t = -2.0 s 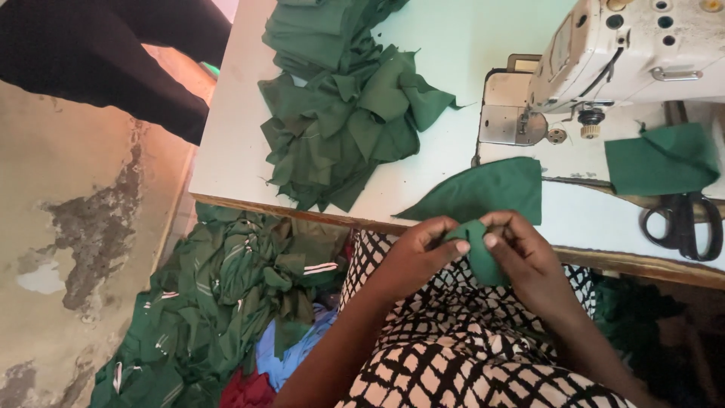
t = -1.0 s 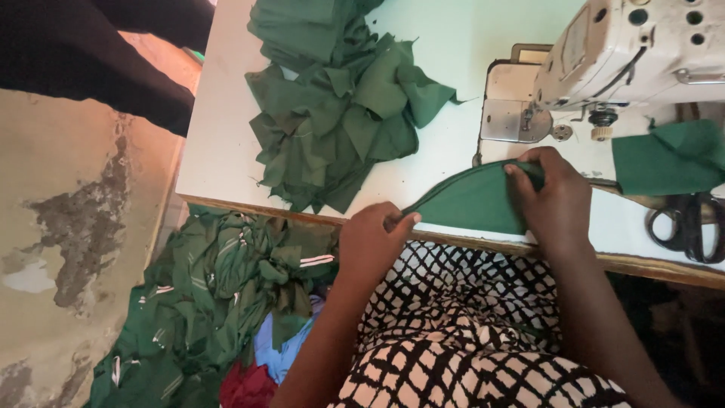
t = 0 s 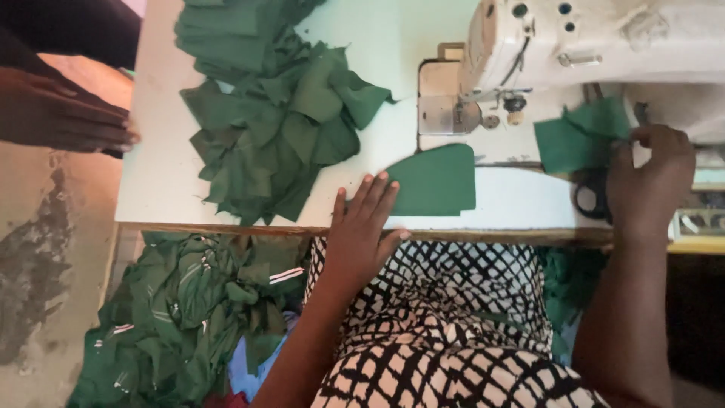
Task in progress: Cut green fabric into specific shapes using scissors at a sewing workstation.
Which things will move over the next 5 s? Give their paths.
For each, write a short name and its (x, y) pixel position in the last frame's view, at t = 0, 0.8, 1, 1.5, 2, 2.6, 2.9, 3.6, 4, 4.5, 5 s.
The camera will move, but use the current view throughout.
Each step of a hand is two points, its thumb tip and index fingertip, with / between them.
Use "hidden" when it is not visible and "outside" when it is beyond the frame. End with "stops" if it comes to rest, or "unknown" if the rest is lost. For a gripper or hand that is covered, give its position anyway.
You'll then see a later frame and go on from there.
curved green fabric piece: (582, 137) (433, 269) (418, 256) (431, 206) (428, 192) (437, 186) (437, 186) (437, 186) (437, 186) hidden hidden
curved green fabric piece: hidden hidden hidden hidden hidden hidden (215, 203) (350, 266) (401, 254) (389, 194) (383, 198)
left hand: (409, 231)/(397, 185) (414, 253)/(425, 229) (377, 248)/(391, 241) (368, 219)/(370, 218) (359, 210)/(358, 207) (359, 164)/(354, 161) (274, 156)/(282, 141) (324, 207)/(335, 205) (352, 245)/(359, 251) (355, 206)/(350, 222) (360, 206)/(349, 226)
right hand: (630, 149)/(632, 139) (426, 255)/(420, 258) (435, 257)/(435, 270) (463, 175)/(471, 173) (452, 163)/(478, 140) (393, 233)/(405, 181) (399, 230)/(409, 180) (398, 251)/(385, 248) (443, 223)/(437, 221) (439, 170)/(446, 156) (368, 118)/(368, 84)

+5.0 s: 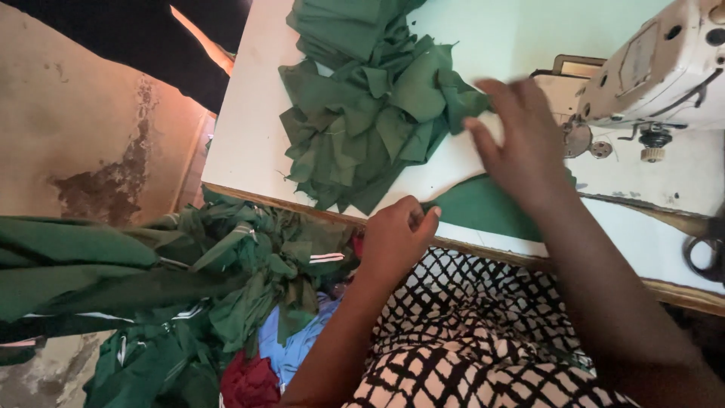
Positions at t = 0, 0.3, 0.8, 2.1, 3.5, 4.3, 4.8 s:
curved green fabric piece: (466, 102) (462, 102) (464, 121) (465, 133) (465, 133) (465, 133) (463, 213)
curved green fabric piece: hidden hidden hidden (478, 384) (510, 208) (536, 211) (536, 211)
left hand: (435, 211)/(418, 229) (417, 209)/(419, 217) (363, 159)/(349, 151) (475, 261)/(475, 254) (443, 207)/(434, 208) (437, 173)/(450, 153) (431, 185)/(436, 172)
right hand: (468, 120)/(477, 83) (483, 130)/(476, 129) (479, 149)/(467, 114) (472, 314)/(471, 312) (543, 182)/(555, 172) (469, 228)/(489, 179) (503, 238)/(515, 179)

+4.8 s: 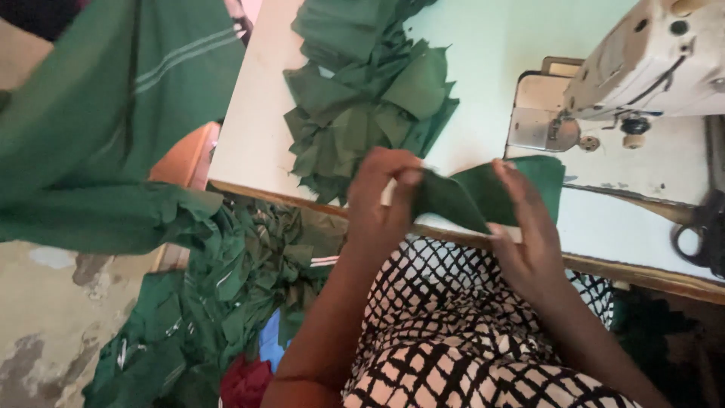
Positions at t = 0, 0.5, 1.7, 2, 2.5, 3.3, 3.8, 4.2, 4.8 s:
curved green fabric piece: (446, 198) (495, 254) (497, 254) (503, 221) (491, 192) (493, 170) (493, 170) hidden hidden
curved green fabric piece: hidden hidden (533, 298) (551, 254) (540, 244) (496, 229) (489, 194) (487, 180) (494, 187)
left hand: (417, 173)/(422, 162) (484, 245)/(477, 244) (478, 246)/(472, 254) (446, 219)/(453, 215) (437, 193)/(431, 190) (502, 237)/(506, 236) (441, 205)/(444, 202) (432, 200)/(430, 194) (410, 196)/(402, 196)
right hand: (487, 225)/(497, 169) (575, 220)/(570, 225) (524, 243)/(521, 247) (539, 207)/(536, 216) (527, 172)/(540, 183) (521, 220)/(527, 198) (538, 186)/(554, 184) (532, 178)/(553, 160) (452, 224)/(468, 176)

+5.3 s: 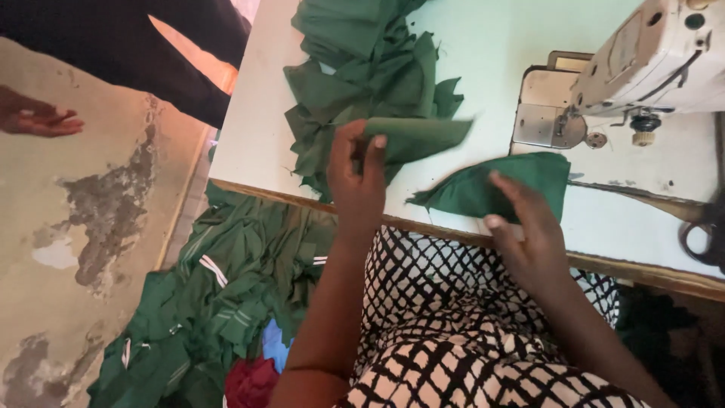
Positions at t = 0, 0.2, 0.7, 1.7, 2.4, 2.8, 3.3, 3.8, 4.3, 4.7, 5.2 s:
curved green fabric piece: (417, 137) (505, 208) (523, 258) (510, 257) (486, 269) (505, 222) (486, 221) (470, 225) (492, 207) (477, 182) (479, 175)
curved green fabric piece: hidden hidden hidden hidden hidden hidden hidden hidden (549, 232) (518, 214) (532, 206)
green fabric scrap: hidden hidden (413, 80) (430, 65) (417, 57) stops
left hand: (377, 137)/(375, 127) (493, 237)/(491, 234) (370, 138)/(370, 136) (398, 86)/(400, 84) (460, 228)/(460, 196) (456, 191)/(439, 168) (466, 200)/(462, 173) (444, 196)/(440, 202) (443, 196)/(437, 191) (427, 180)/(422, 178) (420, 180)/(416, 176)
right hand: (488, 222)/(497, 178) (550, 202)/(494, 188) (514, 246)/(511, 239) (524, 234)/(495, 235) (502, 272)/(489, 272) (511, 217)/(502, 181) (494, 225)/(481, 202) (510, 230)/(505, 232) (547, 186)/(547, 180) (521, 154)/(531, 146) (555, 155)/(564, 155)

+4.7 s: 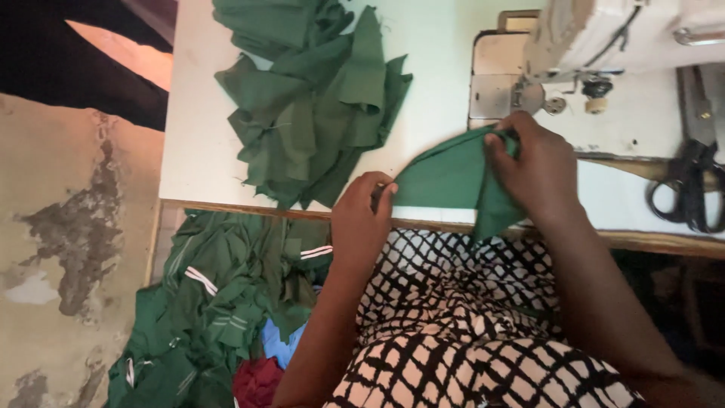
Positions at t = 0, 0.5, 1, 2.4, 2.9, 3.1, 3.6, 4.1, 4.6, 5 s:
black-handled scissors: (696, 150) (696, 150) (696, 150) (696, 150) (696, 150) (643, 167) (548, 310) (519, 291) stops
stack of curved green fabric pieces: (462, 172) (462, 172) (462, 172) (451, 175) (446, 195) (450, 197) (443, 197) (469, 216) (485, 227) (484, 228)
curved green fabric piece: (451, 176) (451, 171) (465, 164) hidden hidden hidden hidden hidden hidden hidden
curved green fabric piece: (496, 206) (508, 198) (478, 234) (452, 174) hidden hidden hidden hidden hidden hidden
left hand: (396, 186)/(390, 183) (388, 187)/(384, 183) (458, 228)/(437, 232) (446, 238)/(436, 237) (439, 229)/(445, 217) (455, 222)/(455, 203) (450, 228)/(452, 206) (477, 250)/(475, 234) (492, 265)/(490, 245) (475, 241)/(471, 235)
right hand: (491, 142)/(502, 132) (526, 143)/(536, 140) (494, 208)/(485, 210) (453, 188)/(436, 174) (636, 188)/(667, 154) (621, 231)/(654, 210) (559, 356)/(545, 356) (507, 330)/(512, 302) (510, 336)/(517, 311) (514, 334)/(520, 340)

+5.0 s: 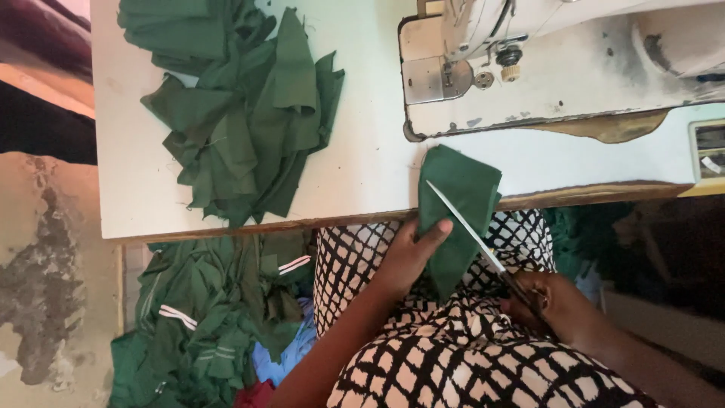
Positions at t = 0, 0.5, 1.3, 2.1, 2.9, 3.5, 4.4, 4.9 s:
black-handled scissors: (501, 267) (495, 257) (507, 247) (523, 239) (623, 231) (608, 124) (569, 84) (569, 84)
stack of curved green fabric pieces: (455, 209) (468, 211) (481, 211) (462, 246) (619, 42) stops
curved green fabric piece: hidden hidden hidden hidden hidden hidden (423, 156) (465, 184)
left hand: (447, 223)/(445, 218) (463, 228)/(467, 221) (447, 210)/(441, 241) (450, 203)/(458, 223) (573, 44)/(526, 13) (341, 189)/(351, 178) (463, 197)/(455, 199) (429, 183)/(433, 159)
right hand: (502, 307)/(509, 312) (494, 302)/(496, 299) (498, 293)/(495, 277) (506, 280)/(502, 282) (561, 266)/(583, 291) (596, 142)/(600, 66) (465, 157)/(439, 149) (474, 182)/(471, 164)

